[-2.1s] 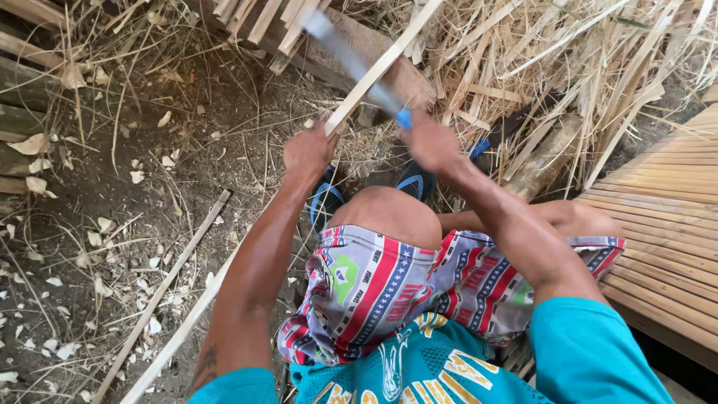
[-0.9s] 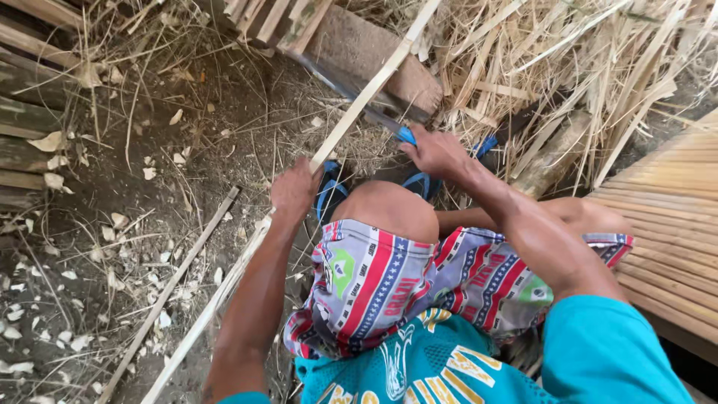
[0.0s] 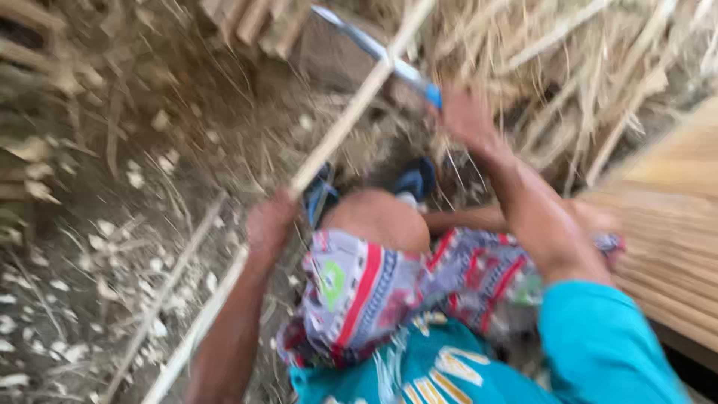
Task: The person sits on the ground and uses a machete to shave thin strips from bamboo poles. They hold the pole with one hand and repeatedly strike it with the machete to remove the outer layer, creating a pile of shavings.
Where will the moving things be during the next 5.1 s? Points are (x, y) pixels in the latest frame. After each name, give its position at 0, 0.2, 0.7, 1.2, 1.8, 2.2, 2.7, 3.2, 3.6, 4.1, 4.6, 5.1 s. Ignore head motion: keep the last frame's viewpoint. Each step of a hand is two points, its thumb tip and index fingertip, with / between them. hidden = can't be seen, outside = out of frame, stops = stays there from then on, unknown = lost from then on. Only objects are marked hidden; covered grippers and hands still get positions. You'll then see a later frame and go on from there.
machete with blue handle: (390, 63) (331, 132) (414, 63) (397, 53) (396, 71) (404, 67) (410, 61) (390, 74) (335, 137) (434, 34) (427, 45) (411, 55)
long pale bamboo slat: (301, 182) (306, 177) (317, 164) (291, 190) (324, 159) (306, 180) (317, 158) (321, 167) (323, 174) (295, 180) (335, 138) (312, 169)
long thin bamboo shaving: hidden hidden hidden (327, 139) (380, 120) (334, 92) (343, 85) (360, 86) (312, 127) (348, 66) (346, 63) (287, 152)
left hand: (297, 194)/(284, 193) (307, 187)/(290, 187) (332, 169)/(312, 150) (294, 228)/(277, 203) (334, 153)/(335, 166) (306, 191)/(299, 202) (318, 166)/(323, 176) (320, 173)/(317, 191) (317, 188)/(320, 189) (278, 205)/(283, 218) (357, 125)/(354, 141) (316, 170)/(310, 163)
right hand: (427, 107)/(442, 107) (386, 164)/(403, 153) (433, 105)/(452, 105) (434, 108)/(451, 104) (416, 115)/(433, 121) (426, 108)/(446, 109) (434, 109)/(449, 113) (417, 130)/(432, 124) (430, 153)/(439, 133) (453, 74)/(472, 72) (441, 82)/(460, 87) (434, 101)/(452, 102)

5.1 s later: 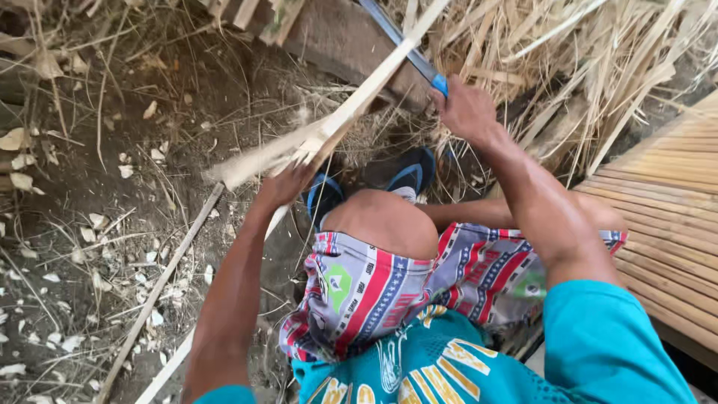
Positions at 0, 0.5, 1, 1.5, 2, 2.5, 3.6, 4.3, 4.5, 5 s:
machete with blue handle: (408, 52) (397, 45) (362, 94) (418, 48) (446, 44) (432, 53) (407, 58) (471, 37) (462, 41) (411, 70)
long pale bamboo slat: (307, 168) (302, 177) (303, 193) (311, 171) (305, 192) (323, 164) (303, 185) (312, 209) (315, 195) (311, 182)
long thin bamboo shaving: (280, 151) (265, 127) (264, 178) (275, 166) (211, 178) (285, 131) (214, 245) (239, 251) (262, 261) (198, 295)
left hand: (312, 170)/(304, 162) (311, 160)/(313, 178) (301, 193)/(300, 209) (322, 152)/(319, 154) (299, 209)/(298, 199) (351, 131)/(354, 142) (321, 170)/(325, 176) (287, 233)/(296, 228) (309, 187)/(305, 210) (316, 198)/(322, 184)
right hand: (432, 100)/(451, 100) (426, 97)/(448, 96) (434, 102)/(446, 107) (436, 91)/(457, 90) (461, 81)/(480, 83) (447, 92)/(465, 95) (426, 108)/(447, 109) (480, 71)/(501, 76) (466, 75)/(485, 79) (458, 107)/(453, 105)

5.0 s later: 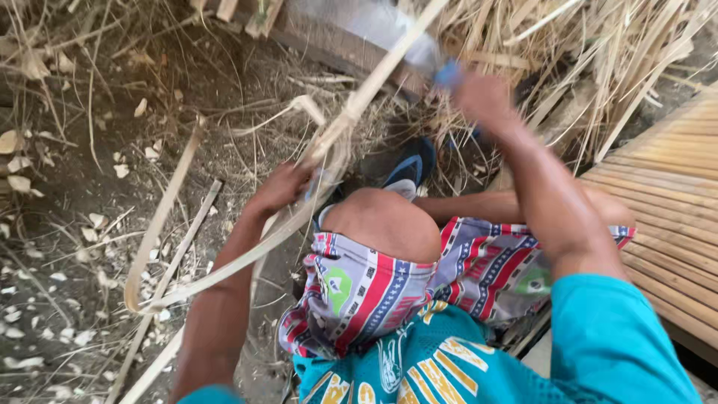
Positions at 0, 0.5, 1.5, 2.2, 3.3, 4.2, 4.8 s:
machete with blue handle: (406, 45) (449, 23) (352, 85) (383, 21) outside (302, 69) (214, 172)
long pale bamboo slat: (305, 168) (340, 154) (307, 166) (318, 157) (313, 178) (285, 234) (285, 234)
long thin bamboo shaving: (196, 286) (194, 266) (229, 221) (241, 232) (256, 239) (205, 159) (181, 257)
left hand: (311, 185)/(317, 170) (357, 132)/(355, 144) (302, 171)/(306, 185) (341, 134)/(347, 133) (315, 178)/(318, 172) (236, 188)/(230, 191) (207, 260)/(147, 263)
right hand: (457, 85)/(453, 82) (453, 56)/(470, 67) (423, 87)/(438, 83) (410, 95)/(430, 95) (461, 2)/(487, 2) (339, 117)/(359, 114) (263, 185)/(277, 168)

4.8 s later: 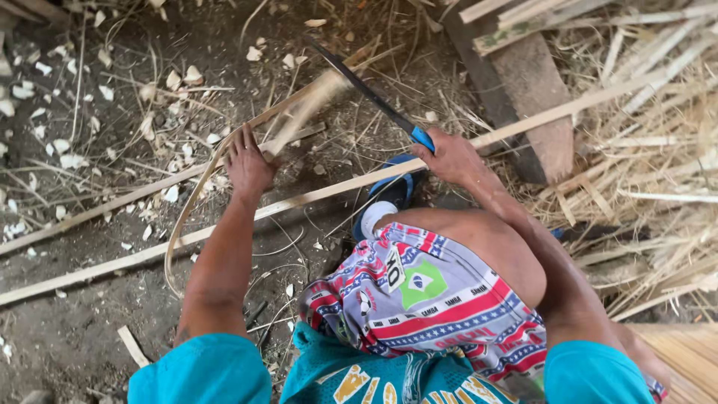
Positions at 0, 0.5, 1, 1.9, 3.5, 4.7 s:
machete with blue handle: (384, 105) (355, 91) (429, 102) (702, 271) (609, 201) (624, 159)
long pale bamboo slat: (342, 186) (342, 186) (342, 186) (342, 186) (342, 186) (445, 149)
long thin bamboo shaving: (269, 140) (228, 147) (299, 59) (596, 171) (687, 139) hidden
left hand: (286, 161)/(241, 121) (226, 177)/(202, 154) (300, 82)/(280, 66) (583, 178)/(582, 160) (634, 168)/(657, 178) (515, 124)/(506, 109)
right hand: (413, 149)/(428, 145) (391, 135)/(407, 133) (454, 152)/(464, 155) (693, 284)/(670, 278) (576, 235)/(565, 239) (570, 200)/(575, 203)

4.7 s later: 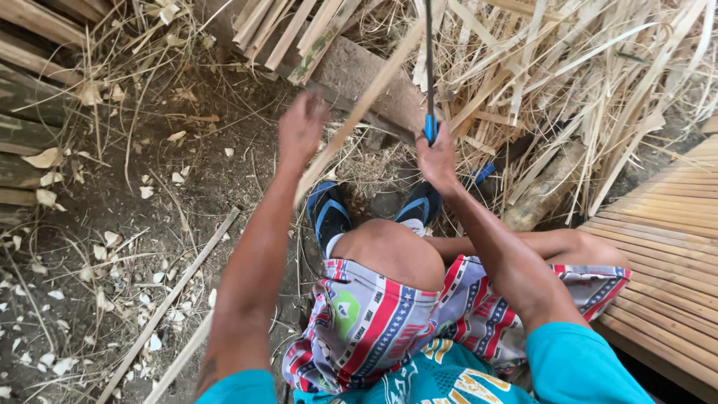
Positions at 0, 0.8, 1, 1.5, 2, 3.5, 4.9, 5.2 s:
machete with blue handle: (430, 79) (440, 68) (436, 73) (439, 78) (420, 89) (386, 89) (498, 109) (581, 134)
long pale bamboo slat: (320, 163) (366, 85) (304, 141) (367, 107) (358, 113) (308, 170) (366, 62) (366, 62)
left hand: (324, 115)/(315, 108) (352, 93)/(338, 64) (306, 158)/(287, 136) (357, 101)/(337, 72) (352, 116)/(340, 83) (301, 185)/(296, 187) (462, 109)/(452, 121) (582, 91)/(575, 103)
right hand: (422, 136)/(429, 134) (433, 133)/(436, 132) (431, 136)/(436, 138) (432, 138)/(436, 137) (421, 144)/(428, 147) (406, 143)/(418, 125) (479, 131)/(486, 121) (603, 167)/(609, 148)

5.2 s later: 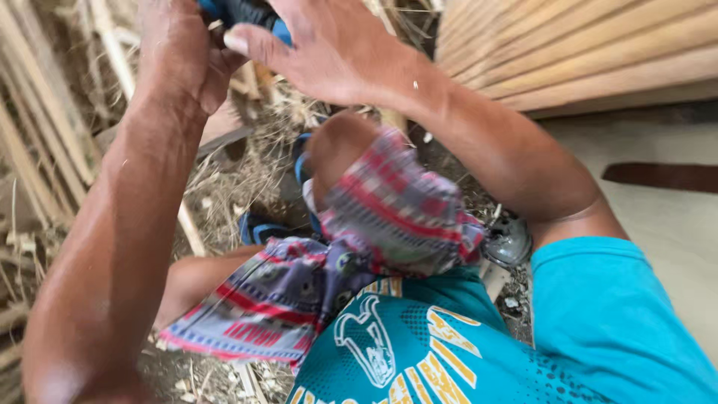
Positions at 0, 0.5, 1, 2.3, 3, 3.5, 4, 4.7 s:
machete with blue handle: (238, 11) (326, 12) (332, 41) (185, 72) (107, 235) (148, 271) (158, 192) (217, 136)
long pale bamboo slat: (117, 62) (117, 62) (117, 62) (117, 62) (117, 62) (117, 62) (117, 62) (105, 237)
small yellow stick: hidden hidden hidden (184, 14) (142, 290) hidden hidden hidden
left hand: outside outside (344, 77)/(346, 72) (197, 42)/(194, 39) (155, 285)/(161, 269) outside (190, 254)/(191, 249) (249, 210)/(250, 213)
right hand: (243, 33)/(255, 1) (394, 48)/(386, 43) (351, 132)/(349, 135) (189, 4)/outside (138, 239)/(144, 232) (178, 259)/(183, 252) (216, 189)/(200, 174) (267, 150)/(283, 129)

